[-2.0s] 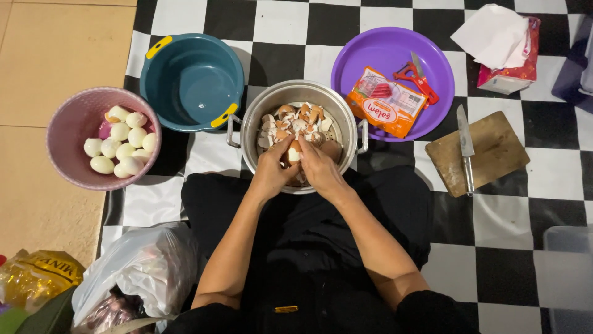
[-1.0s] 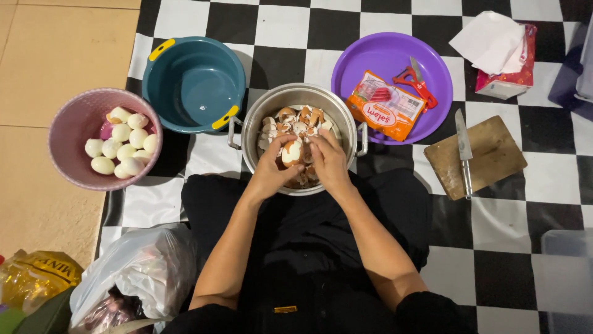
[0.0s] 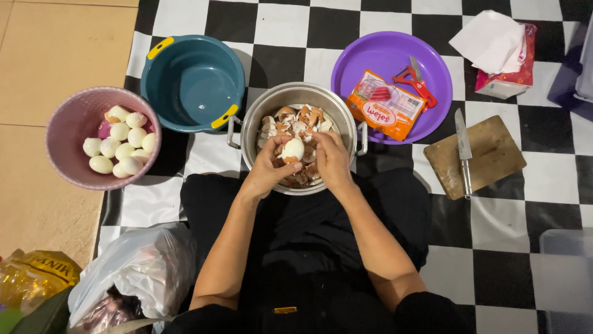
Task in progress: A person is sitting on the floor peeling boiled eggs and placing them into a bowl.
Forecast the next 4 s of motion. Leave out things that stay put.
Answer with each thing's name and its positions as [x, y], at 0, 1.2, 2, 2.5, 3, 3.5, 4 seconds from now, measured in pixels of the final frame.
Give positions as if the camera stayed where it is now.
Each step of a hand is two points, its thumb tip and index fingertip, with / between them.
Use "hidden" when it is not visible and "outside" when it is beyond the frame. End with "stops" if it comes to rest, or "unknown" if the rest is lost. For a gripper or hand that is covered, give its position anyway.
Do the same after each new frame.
left hand: [302, 166]/[289, 138] [297, 178]/[297, 147] [295, 167]/[293, 144] [295, 171]/[295, 146] [294, 166]/[292, 143] [294, 167]/[296, 145] [290, 162]/[288, 142]
right hand: [319, 145]/[311, 134] [308, 148]/[304, 143] [303, 160]/[296, 145] [307, 151]/[303, 145] [302, 158]/[299, 145] [305, 158]/[299, 146] [298, 156]/[295, 149]

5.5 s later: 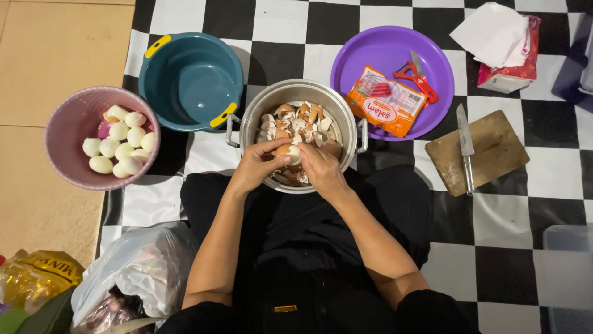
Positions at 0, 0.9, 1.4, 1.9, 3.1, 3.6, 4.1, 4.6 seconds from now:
left hand: [290, 160]/[288, 140] [289, 163]/[289, 143] [288, 163]/[288, 140] [286, 161]/[288, 141] [299, 166]/[291, 143] stops
right hand: [300, 154]/[298, 142] [312, 146]/[306, 138] [299, 159]/[294, 146] [299, 157]/[295, 145] [296, 154]/[290, 142] [300, 154]/[296, 142] [313, 145]/[309, 143] [302, 156]/[298, 142]

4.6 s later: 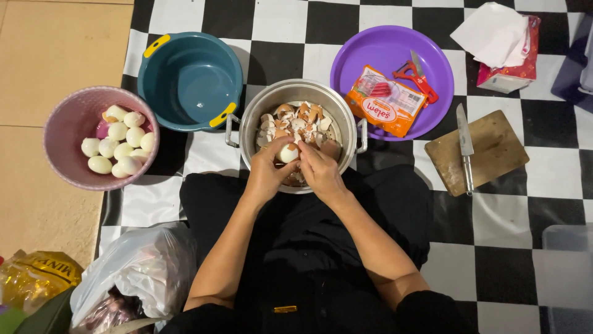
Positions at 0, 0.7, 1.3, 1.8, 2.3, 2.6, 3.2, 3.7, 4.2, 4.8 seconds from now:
left hand: [301, 163]/[293, 136] [304, 164]/[292, 141] [305, 169]/[296, 141] [303, 168]/[299, 142] [299, 170]/[299, 142] [291, 154]/[287, 142] [292, 153]/[293, 137] [281, 142]/[290, 131] [280, 143]/[291, 132] [291, 147]/[291, 134]
right hand: [303, 156]/[298, 141] [307, 149]/[301, 142] [305, 154]/[299, 144] [302, 157]/[298, 146] [309, 158]/[302, 146] [312, 155]/[304, 144] [300, 157]/[301, 142] [307, 151]/[305, 137] [315, 142]/[317, 128] [303, 147]/[305, 150]

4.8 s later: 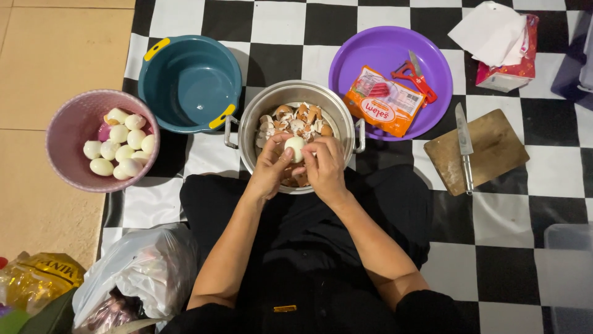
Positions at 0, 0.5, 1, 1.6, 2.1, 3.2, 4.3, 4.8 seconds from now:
boiled egg: [294, 148] [294, 149] [290, 146] [302, 150] [297, 151] [91, 130] [100, 129] [100, 129]
boiled egg: hidden hidden hidden hidden hidden [288, 167] hidden [283, 150]
left hand: [290, 147]/[290, 135] [291, 148]/[290, 135] [288, 145]/[286, 132] [308, 157]/[287, 117] [311, 160]/[296, 138] [107, 122]/[85, 134] [253, 141]/[252, 128] [246, 141]/[245, 127]
right hand: [301, 148]/[303, 150] [300, 150]/[300, 147] [312, 146]/[324, 162] [317, 139]/[306, 135] [310, 142]/[297, 138] [316, 150]/[310, 144] [288, 172]/[288, 155] [289, 149]/[285, 138]

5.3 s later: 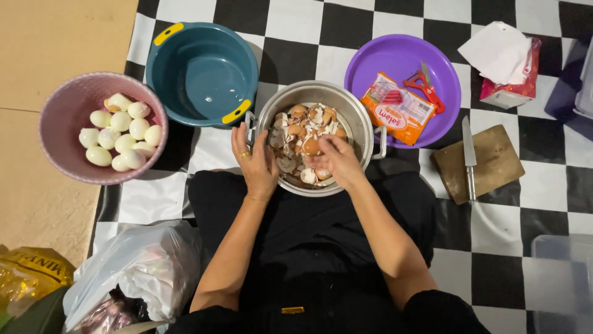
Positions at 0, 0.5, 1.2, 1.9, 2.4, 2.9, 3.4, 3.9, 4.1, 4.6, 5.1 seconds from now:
boiled egg: [312, 146] [313, 154] [314, 155] [309, 157] stops
left hand: [266, 144]/[266, 131] [324, 168]/[309, 140] [317, 168]/[314, 140] [316, 171]/[311, 142] [322, 170]/[311, 141] [316, 172]/[312, 143] [317, 169]/[306, 139] [315, 166]/[308, 138] [318, 164]/[311, 140] [319, 167]/[314, 142] [316, 169]/[310, 142]
right hand: [324, 139]/[323, 137] [324, 145]/[316, 153] [316, 161]/[315, 144] [317, 157]/[313, 144] [317, 157]/[314, 143] [310, 162]/[309, 144] [322, 150]/[318, 142] [321, 152]/[322, 138] [309, 161]/[312, 144] [310, 160]/[313, 141] [327, 148]/[330, 128]

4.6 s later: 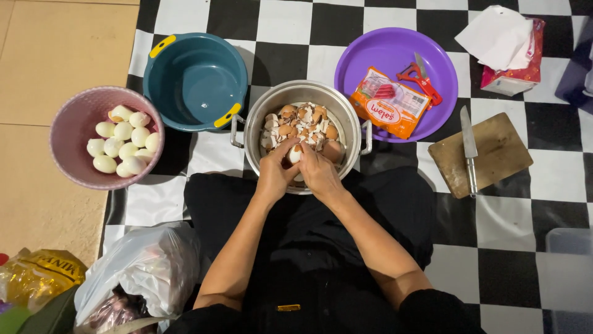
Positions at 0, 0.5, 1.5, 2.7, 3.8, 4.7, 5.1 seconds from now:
left hand: [307, 165]/[300, 140] [304, 167]/[298, 140] [301, 168]/[294, 141] [300, 170]/[293, 139] [295, 170]/[291, 141] [299, 168]/[290, 134] [302, 168]/[293, 143]
right hand: [300, 159]/[301, 140] [316, 145]/[319, 125] [317, 140]/[315, 139] [307, 148]/[304, 141] [297, 159]/[294, 142] [316, 146]/[317, 130] [295, 160]/[293, 144]

